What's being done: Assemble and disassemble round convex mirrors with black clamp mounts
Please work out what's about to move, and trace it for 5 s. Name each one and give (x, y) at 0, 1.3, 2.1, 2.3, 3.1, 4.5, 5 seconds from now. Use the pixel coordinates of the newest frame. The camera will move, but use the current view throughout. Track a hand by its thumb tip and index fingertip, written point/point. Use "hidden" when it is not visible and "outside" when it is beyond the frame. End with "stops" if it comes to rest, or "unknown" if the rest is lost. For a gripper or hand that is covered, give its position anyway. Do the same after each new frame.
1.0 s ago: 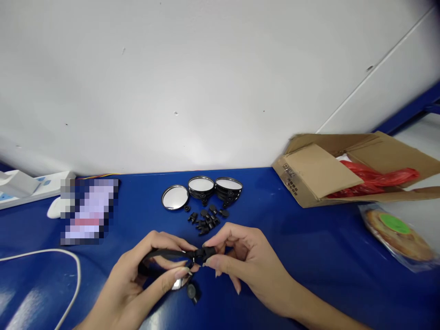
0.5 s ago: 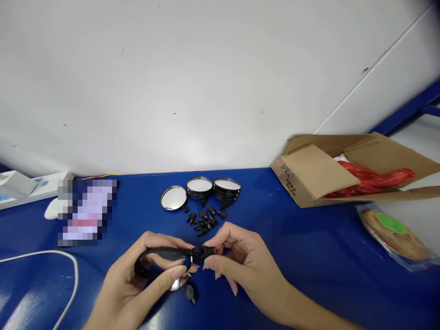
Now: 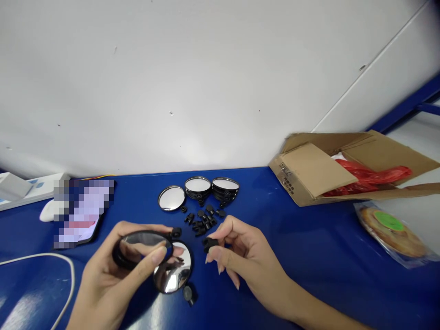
round convex mirror with black rim: (143, 248) (163, 278) (164, 270) (168, 269) (170, 273) hidden (207, 264)
black clamp mount: (211, 245) (208, 266) (203, 261) (205, 268) (205, 276) hidden hidden
left hand: (165, 247)/(162, 233) (181, 279)/(188, 282) (184, 269)/(182, 264) (192, 263)/(184, 249) (193, 267)/(187, 237) unknown
right hand: (205, 250)/(211, 245) (199, 277)/(207, 265) (196, 268)/(201, 260) (195, 280)/(195, 263) (201, 291)/(199, 271) unknown

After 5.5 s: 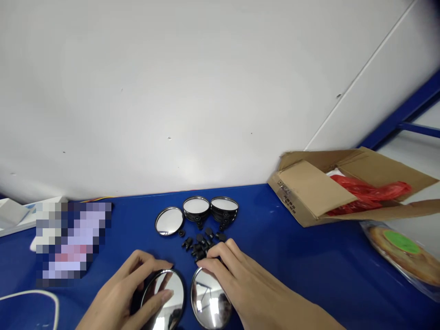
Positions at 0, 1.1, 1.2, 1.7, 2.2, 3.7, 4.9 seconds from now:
round convex mirror with black rim: (212, 297) (211, 307) (211, 307) (205, 292) stops
round convex mirror with clamp mount: (163, 301) (163, 311) stops
round convex mirror with black rim: (169, 221) (169, 221) (169, 221) (168, 224) (144, 255) (148, 235) (156, 319)
black clamp mount: hidden hidden hidden hidden (228, 245) (226, 248) (209, 301)
left hand: (172, 281)/(173, 268) (167, 276)/(176, 235) (168, 277)/(176, 235) (164, 270)/(173, 230) (154, 258)/(162, 227) (147, 243)/(144, 245) (178, 319)/(191, 309)
right hand: (222, 300)/(200, 266) outside/(195, 274) outside/(196, 278) (220, 261)/(209, 239) (232, 242)/(226, 243) (228, 246)/(227, 252) (199, 319)/(197, 300)

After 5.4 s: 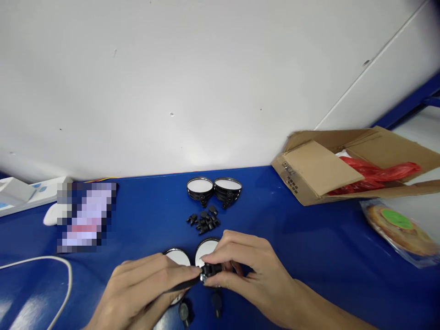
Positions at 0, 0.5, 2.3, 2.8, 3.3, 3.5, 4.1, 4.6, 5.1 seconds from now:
round convex mirror with black rim: (172, 286) hidden (192, 257) (196, 271) (227, 242) (244, 234) (250, 246) (253, 262) (248, 258)
black clamp mount: (213, 270) (216, 273) (219, 291) (225, 287) (232, 282) (252, 264) (255, 277) (255, 287) (256, 297)
right hand: (204, 285)/(204, 267) (207, 289)/(202, 266) (208, 293)/(213, 279) (202, 326)/(194, 247) (223, 301)/(210, 219) (246, 279)/(228, 227) (253, 295)/(236, 238) (255, 299)/(249, 255) (235, 224)/(225, 218)

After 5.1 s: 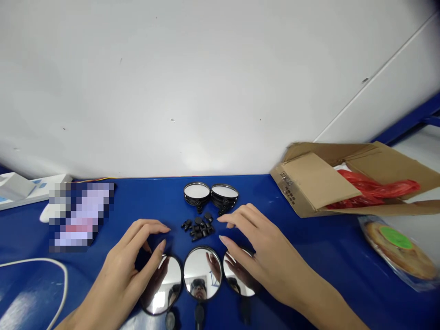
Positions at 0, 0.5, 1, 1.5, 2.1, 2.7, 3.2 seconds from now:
round convex mirror with black rim: (225, 192) (225, 192) (222, 192) (190, 235) (163, 281) (158, 257) (155, 254)
left hand: (165, 243)/(169, 230) (168, 255)/(177, 236) (160, 254)/(169, 239) (156, 264)/(175, 223) (173, 262)/(177, 255) (164, 240)/(161, 251) (162, 237)/(161, 249)
right hand: (228, 232)/(219, 225) (231, 210)/(217, 195) (234, 204)/(223, 202) (215, 257)/(200, 255) (195, 312)/(182, 308) (218, 231)/(209, 230) (228, 231)/(225, 233)

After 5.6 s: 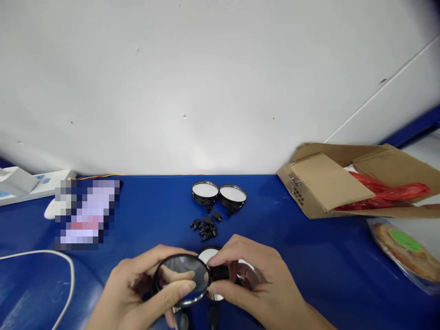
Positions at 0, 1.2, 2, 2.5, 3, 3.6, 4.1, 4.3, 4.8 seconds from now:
round convex mirror with black rim: (181, 280) (191, 260) (191, 260) (191, 262) (192, 263) (192, 266) (192, 267) (193, 266) (192, 258)
black clamp mount: (220, 272) (226, 272) (222, 271) (222, 275) (222, 276) (223, 275) (223, 276) (226, 277) (215, 298)
left hand: (198, 271)/(194, 259) (196, 286)/(189, 229) (196, 284)/(189, 228) (197, 283)/(190, 227) (201, 287)/(195, 232) (203, 292)/(192, 233) (203, 289)/(194, 232) (204, 295)/(194, 234) (178, 254)/(179, 221)
right hand: (205, 288)/(209, 272) (216, 286)/(216, 269) (214, 276)/(219, 267) (217, 286)/(221, 273) (214, 286)/(220, 271) (216, 282)/(221, 271) (216, 283)/(221, 272) (217, 284)/(220, 271) (209, 320)/(219, 289)

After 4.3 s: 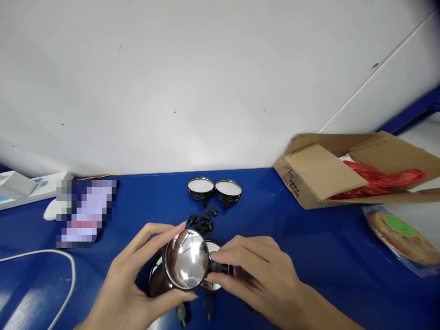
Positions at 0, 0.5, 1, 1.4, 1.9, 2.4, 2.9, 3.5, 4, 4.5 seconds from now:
round convex mirror with black rim: (187, 258) (186, 252) (187, 265) (195, 284) (226, 239) (253, 258) (250, 260) (246, 254) stops
black clamp mount: (219, 268) (207, 287) (199, 309) (215, 294) (231, 279) (264, 300) (253, 299) (252, 290) stops
left hand: (198, 285)/(187, 228) (172, 248)/(174, 217) (181, 257)/(182, 237) (183, 266)/(182, 245) (176, 254)/(180, 239) (178, 263)/(186, 237) (174, 261)/(179, 234) (172, 257)/(174, 233) stops
right hand: (210, 275)/(213, 263) (202, 308)/(212, 279) (199, 329)/(205, 265) outside/(186, 268) (229, 301)/(212, 224) (265, 316)/(238, 253) (250, 315)/(236, 241) (250, 304)/(234, 235) (237, 206)/(225, 199) (241, 201)/(235, 198)

